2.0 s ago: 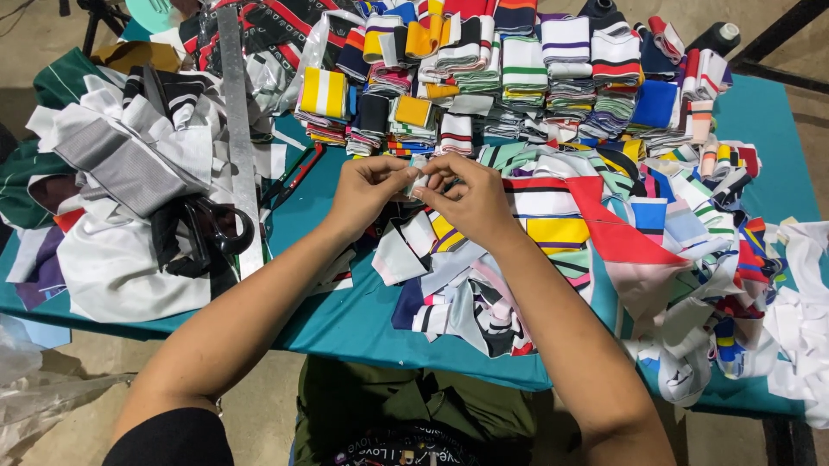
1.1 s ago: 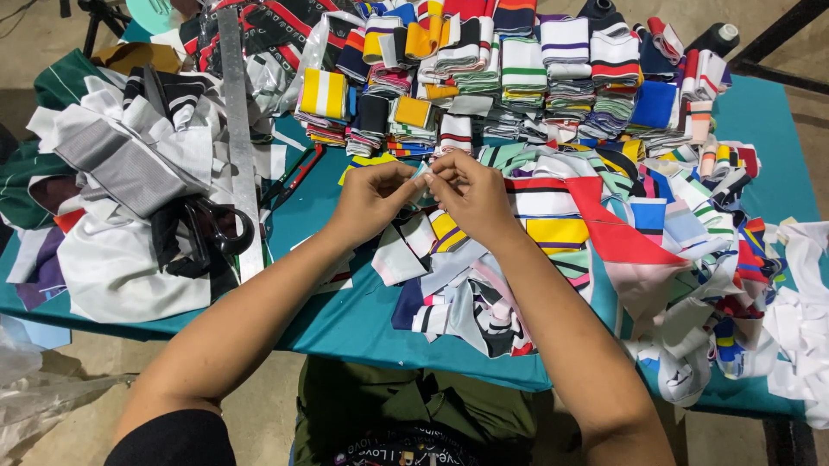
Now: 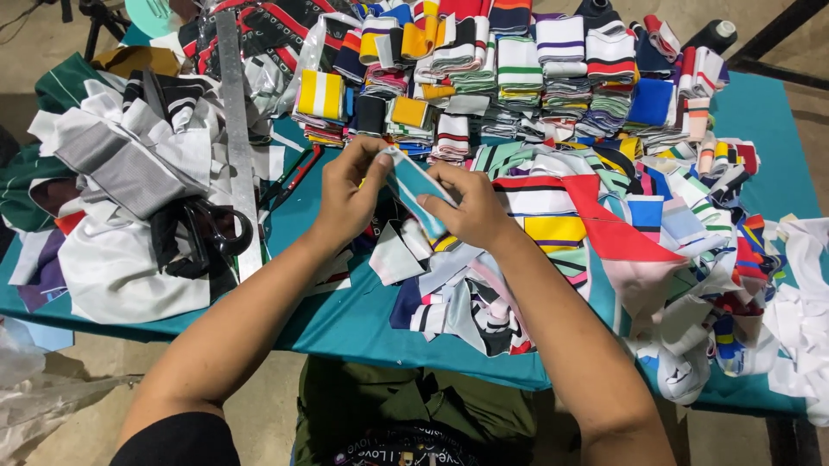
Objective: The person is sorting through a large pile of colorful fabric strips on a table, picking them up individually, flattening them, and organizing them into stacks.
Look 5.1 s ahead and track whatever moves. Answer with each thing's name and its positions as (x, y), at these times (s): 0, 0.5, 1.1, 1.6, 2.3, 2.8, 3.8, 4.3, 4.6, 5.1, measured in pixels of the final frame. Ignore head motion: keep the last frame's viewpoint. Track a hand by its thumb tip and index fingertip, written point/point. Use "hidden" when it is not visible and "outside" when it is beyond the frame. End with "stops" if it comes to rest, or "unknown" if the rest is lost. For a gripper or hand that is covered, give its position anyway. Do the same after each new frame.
teal and white striped fabric strip: (418, 192) (423, 180) (425, 186) (428, 189) (439, 187) (431, 194) (425, 191) stops
left hand: (383, 154)/(395, 154) (397, 166)/(403, 163) (401, 185)/(410, 179) (404, 192)/(413, 184) (415, 209)/(434, 199) (416, 212)/(438, 198) (411, 207)/(430, 198) (412, 200)/(425, 188) (409, 192)/(419, 181) (408, 188)/(416, 181)
right hand: (419, 197)/(420, 200) (457, 171)/(446, 173) (446, 190)/(439, 182) (451, 198)/(445, 189) (464, 160)/(461, 151) (442, 168)/(437, 161) (428, 202)/(416, 183) (426, 200)/(423, 183) (432, 193)/(436, 191) (428, 194)/(429, 187)

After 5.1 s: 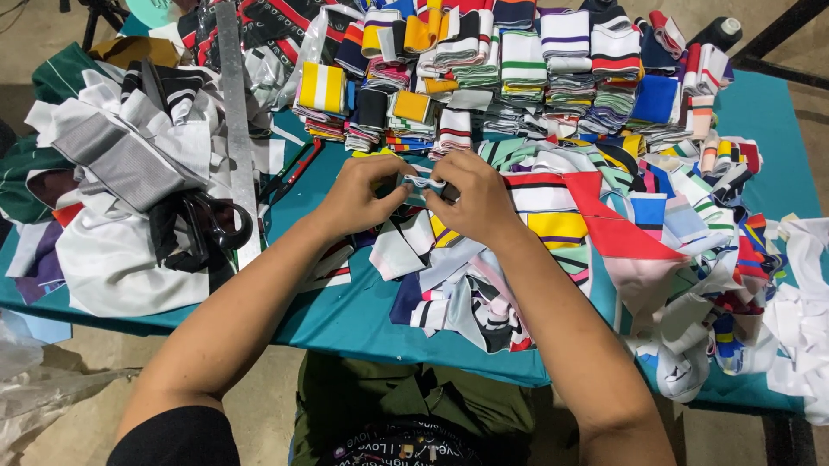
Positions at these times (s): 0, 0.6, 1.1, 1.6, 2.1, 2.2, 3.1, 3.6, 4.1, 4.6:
left hand: (408, 182)/(417, 176) (403, 180)/(410, 170) (411, 186)/(423, 168) (411, 193)/(421, 179) (410, 185)/(428, 166) (407, 187)/(428, 166) (411, 200)/(419, 181) (410, 186)/(406, 169) (414, 185)/(417, 163) (407, 169)/(410, 162)

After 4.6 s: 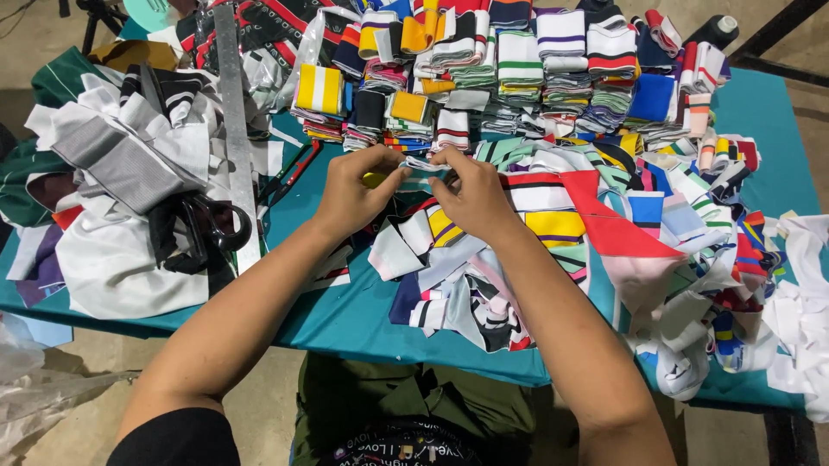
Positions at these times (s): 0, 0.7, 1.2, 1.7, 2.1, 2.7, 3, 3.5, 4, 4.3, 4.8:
teal and white striped fabric strip: (420, 172) (426, 176) (426, 177) (425, 179) (425, 178) (428, 177) (425, 175) (426, 179) (417, 182) (417, 185) (412, 191)
left hand: (405, 170)/(408, 163) (419, 196)/(425, 177) (415, 186)/(424, 182) (410, 187)/(423, 180) (412, 188)/(424, 172) (413, 187)/(423, 180) (420, 184)/(427, 162) (412, 182)/(418, 165) (410, 170)/(414, 172) stops
right hand: (432, 181)/(426, 168) (437, 164)/(428, 158) (434, 162)/(425, 156) (429, 166)/(425, 163) (430, 162)/(424, 164) (429, 160)/(424, 161) (424, 174)/(415, 171) (428, 168)/(425, 163) (419, 176)/(413, 177) stops

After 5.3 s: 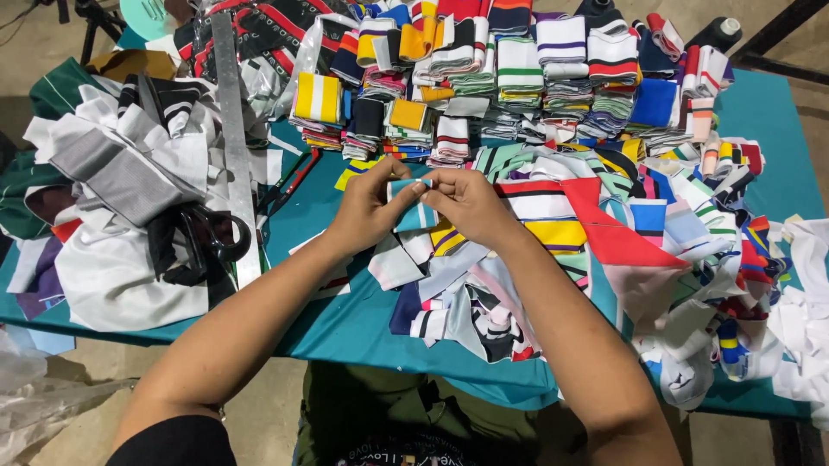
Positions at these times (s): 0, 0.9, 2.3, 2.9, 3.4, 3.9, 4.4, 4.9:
teal and white striped fabric strip: (412, 205) (483, 138) (447, 94) (460, 123) (451, 134) (452, 137) (449, 137) (445, 136)
left hand: (419, 182)/(412, 183) (390, 158)/(396, 164) (441, 195)/(439, 201) (436, 199)/(439, 187) (434, 200)/(436, 184) (436, 194)/(438, 175) (431, 196)/(434, 176) (429, 199)/(433, 180)
right hand: (422, 194)/(405, 193) (497, 134)/(489, 134) (462, 85)/(464, 102) (470, 117)/(472, 125) (458, 127)/(458, 128) (468, 129)/(470, 124) (470, 131)/(465, 126) (449, 135)/(441, 124)

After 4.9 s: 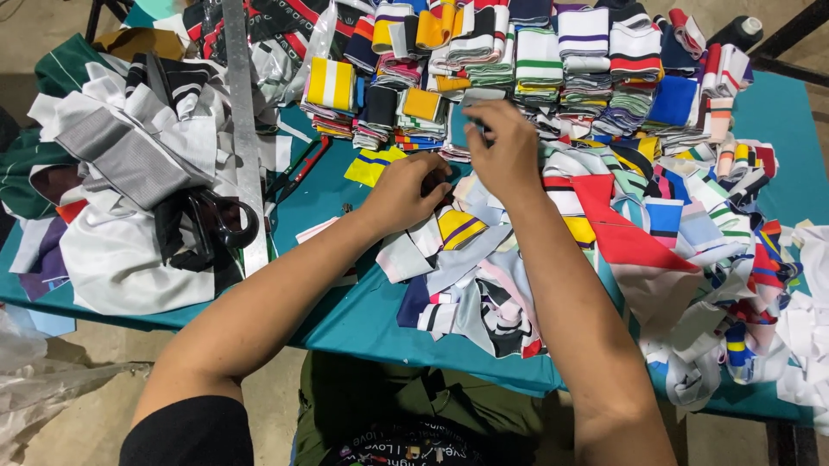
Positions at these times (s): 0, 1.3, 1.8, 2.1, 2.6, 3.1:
left hand: (445, 190)/(450, 172) (439, 172)/(441, 169) (468, 204)/(457, 208) (476, 227)/(464, 221) (483, 230)/(478, 223) (534, 307)/(538, 296)
right hand: (469, 126)/(462, 114) (475, 121)/(475, 116) (438, 150)/(439, 116) (518, 149)/(502, 115) (690, 269)/(695, 271) (607, 366)/(617, 319)

